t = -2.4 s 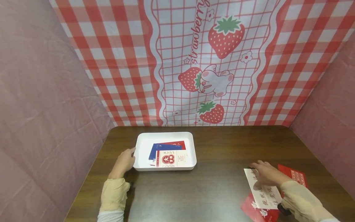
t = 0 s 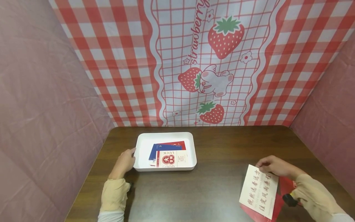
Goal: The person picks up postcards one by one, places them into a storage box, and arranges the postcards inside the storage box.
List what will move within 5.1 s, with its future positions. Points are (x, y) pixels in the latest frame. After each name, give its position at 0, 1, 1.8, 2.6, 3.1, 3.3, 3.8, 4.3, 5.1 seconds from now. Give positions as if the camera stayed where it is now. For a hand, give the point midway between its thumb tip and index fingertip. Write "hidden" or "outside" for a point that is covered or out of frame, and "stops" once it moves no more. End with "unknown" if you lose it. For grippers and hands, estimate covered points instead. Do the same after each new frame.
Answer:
cream postcard with gold Chinese writing: (259, 191) (246, 178) (240, 168) (232, 158) (227, 155) (225, 153) (221, 151) (216, 150) (203, 149)
right hand: (260, 169) (257, 162) (253, 157) (248, 151) (243, 148) (242, 147) (239, 146) (234, 145) (221, 144)

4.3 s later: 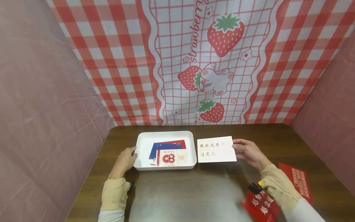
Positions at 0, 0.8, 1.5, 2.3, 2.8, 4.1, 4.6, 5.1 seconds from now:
cream postcard with gold Chinese writing: (216, 149) (203, 148) (193, 149) (181, 149) (169, 153) stops
right hand: (234, 143) (221, 143) (211, 143) (198, 143) (193, 144) (206, 140) (212, 141) (217, 144)

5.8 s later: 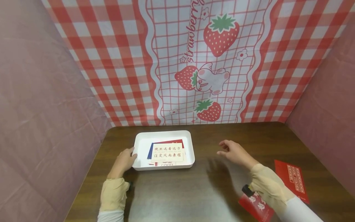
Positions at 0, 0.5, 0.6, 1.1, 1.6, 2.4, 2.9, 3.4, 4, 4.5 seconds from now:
right hand: (221, 149) (226, 153) (228, 154) (234, 157) (241, 165) (251, 176) (255, 184) unknown

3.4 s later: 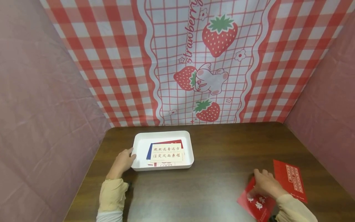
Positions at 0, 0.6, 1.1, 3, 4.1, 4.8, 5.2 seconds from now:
red postcard with large white Chinese characters: (257, 198) (256, 197) (255, 197) (240, 177) (233, 161) (226, 154) (221, 150)

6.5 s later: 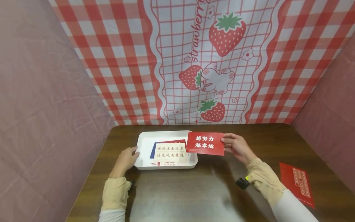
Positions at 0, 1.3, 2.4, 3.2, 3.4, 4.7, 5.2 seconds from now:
red postcard with large white Chinese characters: (205, 143) (180, 148) (174, 155) stops
right hand: (224, 136) (197, 141) (202, 141) (211, 140) (213, 140) (238, 143) (249, 145)

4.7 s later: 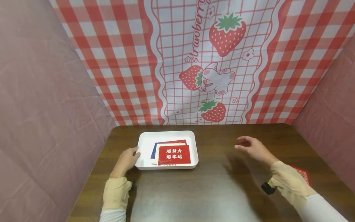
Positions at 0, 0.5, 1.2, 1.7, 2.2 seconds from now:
right hand: (239, 143) (250, 145) (266, 153) (274, 157) (281, 162)

